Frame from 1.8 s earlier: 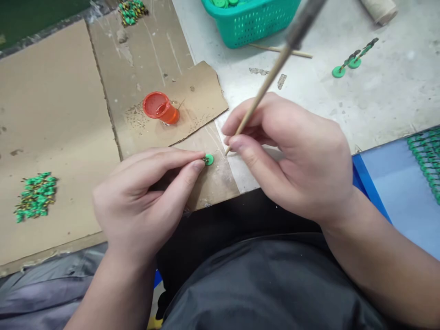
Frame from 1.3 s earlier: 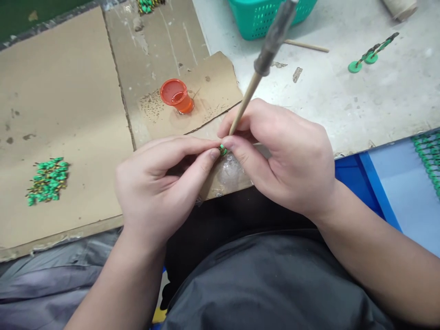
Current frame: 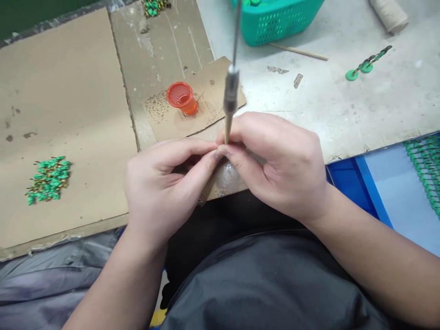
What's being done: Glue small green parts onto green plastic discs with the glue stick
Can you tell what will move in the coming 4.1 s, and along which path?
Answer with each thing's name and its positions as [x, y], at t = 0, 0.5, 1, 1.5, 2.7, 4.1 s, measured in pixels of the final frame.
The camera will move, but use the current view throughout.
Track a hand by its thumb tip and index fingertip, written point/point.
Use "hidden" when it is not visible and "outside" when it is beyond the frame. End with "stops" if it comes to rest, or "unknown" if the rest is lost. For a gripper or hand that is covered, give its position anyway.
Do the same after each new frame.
wooden glue stick with metal tip: [230, 108] [276, 59] [250, 70] [232, 84] [233, 109] [262, 97]
small green and brown part: hidden [223, 150] [223, 150] [224, 151] hidden [212, 150]
left hand: [219, 151]/[227, 152] [216, 150]/[223, 147] [215, 151]/[222, 146] [216, 151]/[223, 145] [218, 149]/[224, 149] [202, 147]/[207, 150]
right hand: [225, 144]/[227, 162] [246, 120]/[242, 135] [233, 128]/[228, 141] [227, 132]/[223, 144] [226, 139]/[228, 158] [263, 128]/[251, 131]

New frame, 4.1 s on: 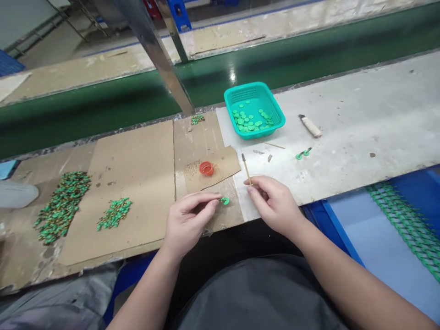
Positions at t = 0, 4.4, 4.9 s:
wooden glue stick with metal tip: [247, 174] [267, 174] [262, 207]
green plastic disc: [225, 201] [292, 153] [292, 153]
small green and brown part: [221, 200] [295, 150] [295, 150]
left hand: [216, 199]/[218, 199] [178, 243]/[185, 241] [176, 229]/[189, 227]
right hand: [248, 190]/[242, 190] [255, 181]/[253, 182] [248, 190]/[241, 187]

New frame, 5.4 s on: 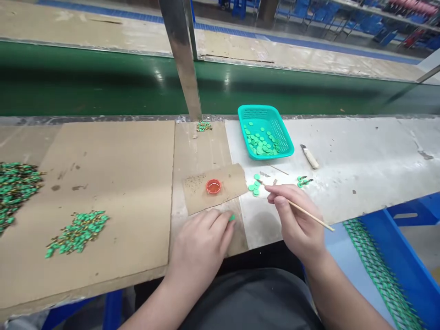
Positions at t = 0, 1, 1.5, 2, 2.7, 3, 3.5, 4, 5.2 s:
wooden glue stick with metal tip: [296, 205] [241, 176] [239, 177] [247, 221] [244, 238] [244, 237] [246, 236] [240, 189] [239, 199]
left hand: [230, 219]/[231, 218] [226, 237]/[229, 226] [226, 238]/[228, 227] [225, 243]/[228, 229] [225, 248]/[230, 237] [224, 248]/[232, 237] [225, 249]/[231, 237] [227, 244]/[228, 229] [226, 245]/[229, 230]
right hand: [276, 197]/[264, 191] [216, 182]/[221, 195] [216, 182]/[222, 196] [233, 211]/[229, 219] [235, 230]/[231, 231] [236, 230]/[231, 232] [239, 228]/[233, 226] [223, 188]/[215, 192] [227, 196]/[220, 199]

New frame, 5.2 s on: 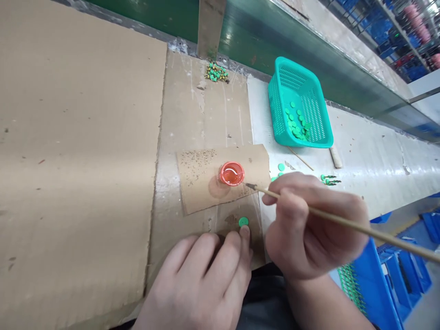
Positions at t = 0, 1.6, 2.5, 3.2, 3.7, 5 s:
wooden glue stick with metal tip: [323, 214] [333, 260] [277, 258] [283, 251] outside [291, 242]
green plastic disc: [243, 222] [242, 222] [247, 231] [245, 232] [246, 226] [246, 226]
left hand: [237, 257]/[244, 237] [239, 255]/[243, 240] outside/[132, 325] outside unknown
right hand: [275, 199]/[272, 205] [290, 239]/[291, 243] [254, 241]/[250, 248] [263, 248]/[262, 248] [308, 320]/[312, 329] [276, 234]/[274, 242]

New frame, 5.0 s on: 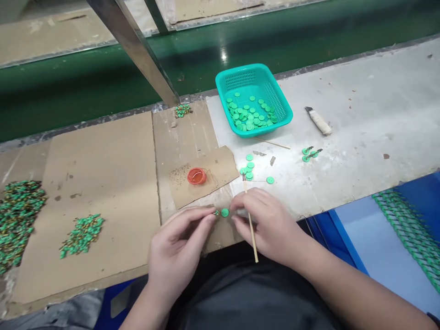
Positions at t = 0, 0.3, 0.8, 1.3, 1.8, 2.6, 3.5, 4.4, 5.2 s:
wooden glue stick with metal tip: [250, 220] [241, 219] [241, 218] [259, 205] [268, 191] [241, 191] [230, 203] [245, 196] [229, 218]
left hand: [211, 217]/[214, 217] [218, 216]/[220, 215] [218, 216]/[220, 215] [219, 219]/[223, 217] [219, 219]/[223, 218] [218, 220]/[224, 216] [217, 220]/[224, 216] [217, 220]/[224, 215] [218, 218]/[226, 220]
right hand: [237, 215]/[231, 221] [232, 213]/[228, 219] [232, 212]/[229, 219] [261, 212]/[237, 179] [258, 205]/[255, 209] [248, 207]/[238, 204] [238, 210]/[225, 208] [242, 210]/[235, 213] [238, 214]/[228, 224]

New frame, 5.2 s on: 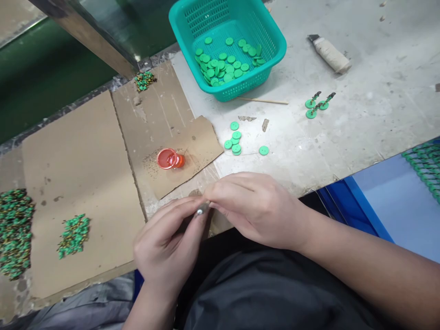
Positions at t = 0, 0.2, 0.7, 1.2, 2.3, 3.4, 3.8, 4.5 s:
wooden glue stick with metal tip: [203, 207] [202, 211] [222, 180] [210, 190] [209, 182] [198, 173] [248, 161] [254, 178]
green plastic disc: [213, 199] [213, 200] [213, 201] hidden [211, 204] [211, 202] [210, 202] [204, 209]
small green and brown part: [210, 201] [210, 201] [210, 202] hidden [209, 205] [208, 203] [206, 202] [201, 210]
left hand: [201, 206]/[209, 207] [201, 206]/[207, 206] [203, 209]/[209, 205] [204, 210]/[211, 206] [202, 210]/[208, 205] [202, 208]/[207, 205] [198, 205]/[201, 202] [198, 214]/[201, 209]
right hand: [216, 200]/[203, 214] [216, 201]/[204, 216] [221, 197]/[218, 206] [216, 203]/[212, 212] [214, 201]/[206, 209] [210, 195]/[203, 205] [228, 180]/[235, 182] [227, 196]/[241, 196]

